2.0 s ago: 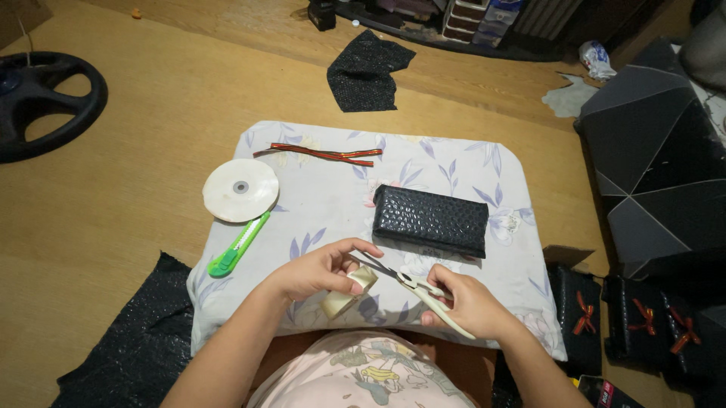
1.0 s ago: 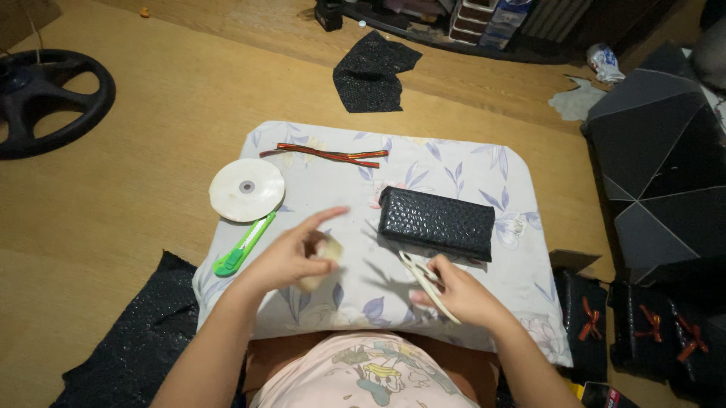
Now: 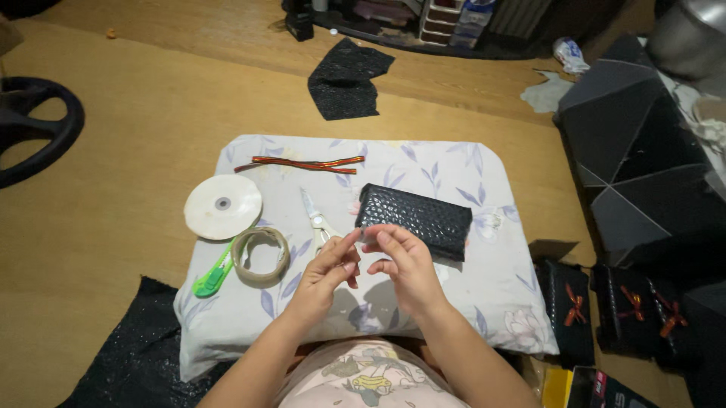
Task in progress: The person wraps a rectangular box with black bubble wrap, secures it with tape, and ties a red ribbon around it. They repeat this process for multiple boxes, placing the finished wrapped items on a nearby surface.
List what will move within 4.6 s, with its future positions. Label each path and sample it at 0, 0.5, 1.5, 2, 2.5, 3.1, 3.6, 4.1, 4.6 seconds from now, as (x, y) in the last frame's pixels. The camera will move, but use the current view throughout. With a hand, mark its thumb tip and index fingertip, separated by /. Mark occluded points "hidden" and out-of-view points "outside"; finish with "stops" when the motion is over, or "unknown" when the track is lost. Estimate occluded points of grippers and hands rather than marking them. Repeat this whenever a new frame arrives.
small piece of clear tape: (363, 233) (379, 236) (378, 237) (380, 235) (389, 244) (401, 254) (412, 262) (405, 274) (408, 273)
left hand: (350, 269)/(359, 233) (366, 276)/(375, 237) (375, 297)/(377, 233) (373, 300)/(375, 233) (352, 275)/(374, 267) (382, 280)/(384, 255) (370, 289)/(398, 265) (388, 315)/(402, 275) (390, 315)/(403, 275)
right hand: (385, 235)/(371, 234) (388, 237)/(389, 236) (384, 248)/(386, 231) (391, 250)/(392, 234) (415, 237)/(409, 243) (420, 273)/(418, 262) (426, 286)/(437, 269) (422, 273)/(413, 273) (419, 274)/(411, 279)

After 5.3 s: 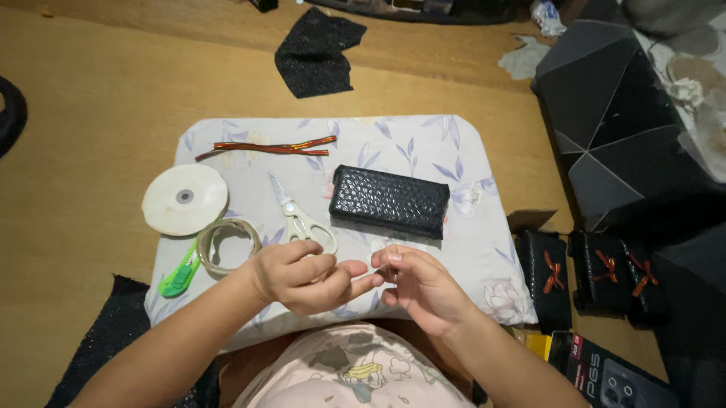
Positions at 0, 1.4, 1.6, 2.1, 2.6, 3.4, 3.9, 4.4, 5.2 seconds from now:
small piece of clear tape: (383, 272) (388, 255) (382, 270) (377, 264) (386, 267) (387, 265) (392, 261) (402, 246) (425, 183)
black bubble-wrapped box: (389, 202) (389, 202) (389, 202) (389, 202) (389, 202) (389, 202) (389, 202) (389, 202) (402, 182)
left hand: (363, 254)/(380, 272) (355, 266)/(367, 267) (366, 262)/(380, 275) (367, 261)/(374, 263) (366, 279)/(377, 274) (375, 268)/(382, 261) (383, 263)/(387, 254) (394, 246)/(389, 247) (379, 182)/(377, 166)
right hand: (396, 258)/(384, 262) (407, 245)/(393, 250) (398, 254)/(388, 263) (388, 262)/(380, 267) (398, 260)/(392, 264) (388, 274)/(397, 268) (395, 272)/(401, 266) (406, 252)/(410, 248) (428, 184)/(431, 182)

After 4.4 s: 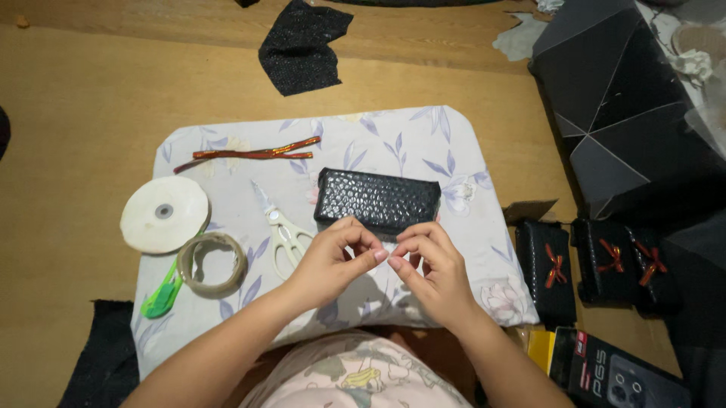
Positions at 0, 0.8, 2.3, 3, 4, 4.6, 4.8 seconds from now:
small piece of clear tape: (389, 256) (413, 187) (395, 193) (395, 194) (393, 202) stops
black bubble-wrapped box: (378, 202) (387, 189) (387, 189) (387, 191) (390, 205) stops
left hand: (381, 256)/(377, 257) (364, 188)/(362, 170) (385, 229)/(385, 196) (390, 227)/(389, 191) (369, 239)/(377, 218) (273, 154)/(276, 149) (264, 148)/(265, 148)
right hand: (394, 262)/(398, 257) (417, 186)/(419, 184) (402, 192)/(406, 190) (400, 195)/(406, 190) (411, 257)/(399, 221) (348, 303)/(334, 287) (359, 280)/(352, 265)

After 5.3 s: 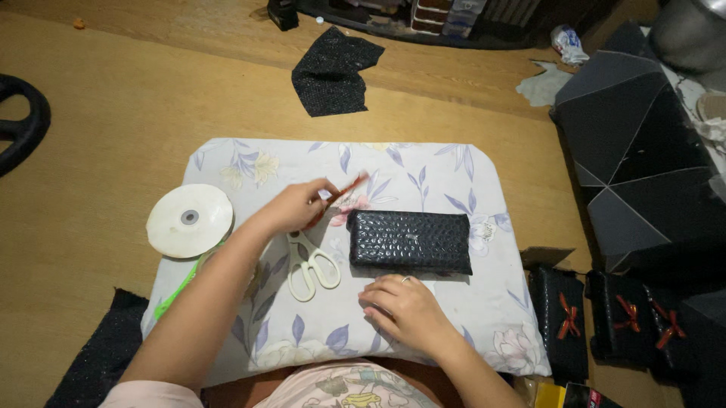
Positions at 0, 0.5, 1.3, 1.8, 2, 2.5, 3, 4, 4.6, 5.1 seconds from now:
red striped ribbon: (326, 202) (329, 228) (396, 286) (392, 275) (397, 287) (394, 277) (386, 271) (379, 284) (387, 288) (398, 280)
red striped ribbon: (329, 199) (338, 221) (326, 245) stops
left hand: (320, 206)/(332, 195) (343, 231)/(342, 225) (386, 292)/(387, 301) (387, 283)/(402, 283) (390, 290)/(407, 294) (392, 301)/(409, 266) (382, 294)/(400, 261) (377, 296)/(395, 267) (383, 296)/(396, 267) (385, 301)/(398, 275)
right hand: (368, 315)/(366, 300) (376, 301)/(379, 278) (414, 282)/(405, 268) (441, 280)/(437, 253) (412, 293)/(408, 265) (405, 282)/(404, 271) (388, 281)/(384, 279) (390, 326)/(382, 297) (393, 296)/(390, 282) (391, 282)/(409, 265)

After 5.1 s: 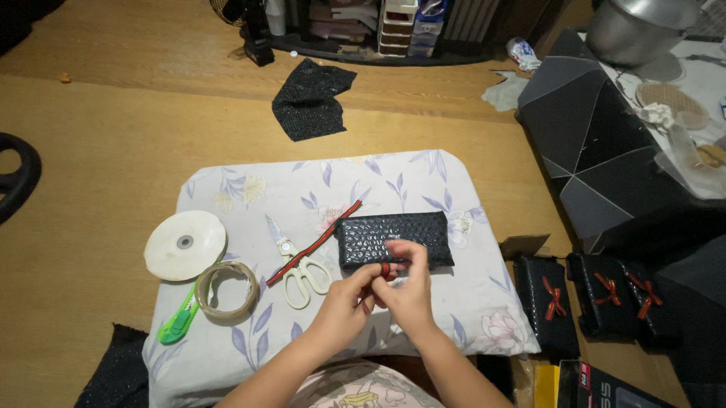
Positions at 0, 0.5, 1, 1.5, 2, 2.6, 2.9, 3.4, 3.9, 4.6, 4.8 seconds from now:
red striped ribbon: (385, 271) (379, 287) (383, 297) (376, 296) (379, 292) (378, 310) (375, 293) (369, 268) (358, 258) (374, 271) (373, 270)
left hand: (375, 293)/(384, 267) (371, 306)/(388, 282) (378, 322)/(396, 302) (367, 320)/(388, 295) (372, 320)/(389, 294) (371, 335)/(391, 304) (371, 317)/(386, 288) (369, 292)/(378, 253) (360, 280)/(362, 239) (369, 296)/(382, 258) (371, 293)/(384, 260)
right hand: (378, 275)/(393, 257) (373, 290)/(366, 287) (378, 308)/(360, 298) (387, 289)/(358, 294) (393, 284)/(387, 283) (390, 300)/(370, 306) (386, 281)/(371, 283) (382, 249)/(380, 251) (367, 271)/(374, 265) (389, 224)/(401, 221) (381, 223)/(391, 220)

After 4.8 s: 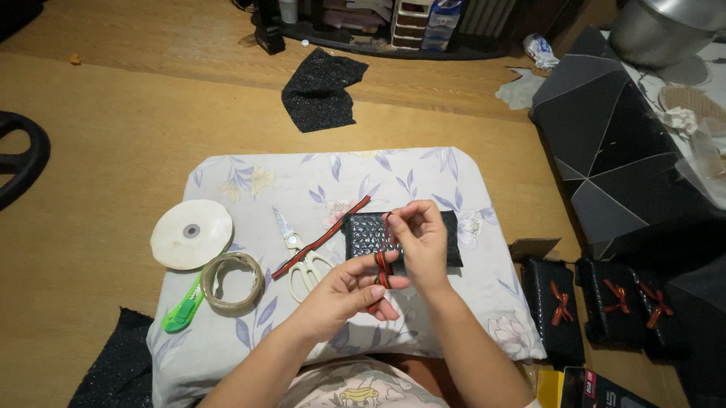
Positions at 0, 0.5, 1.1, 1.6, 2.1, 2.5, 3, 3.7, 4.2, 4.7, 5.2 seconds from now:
red striped ribbon: (383, 266) (373, 260) (371, 251) (365, 247) (369, 250) (367, 249) (366, 251) (365, 255) (367, 253) (369, 253) (363, 286)
left hand: (381, 289)/(395, 256) (376, 282)/(388, 269) (370, 275)/(372, 237) (362, 269)/(365, 232) (363, 278)/(371, 243) (366, 272)/(368, 234) (365, 270)/(365, 235) (362, 272)/(369, 241) (358, 275)/(368, 245) (362, 275)/(369, 247) (370, 285)/(382, 254)
right hand: (393, 218)/(404, 215) (387, 239)/(390, 235) (400, 240)/(411, 234) (377, 267)/(374, 254) (374, 267)/(380, 257) (381, 251)/(388, 250) (374, 260)/(383, 259) (375, 275)/(378, 267) (371, 275)/(374, 264) (374, 264)/(382, 262) (369, 279)/(373, 276)

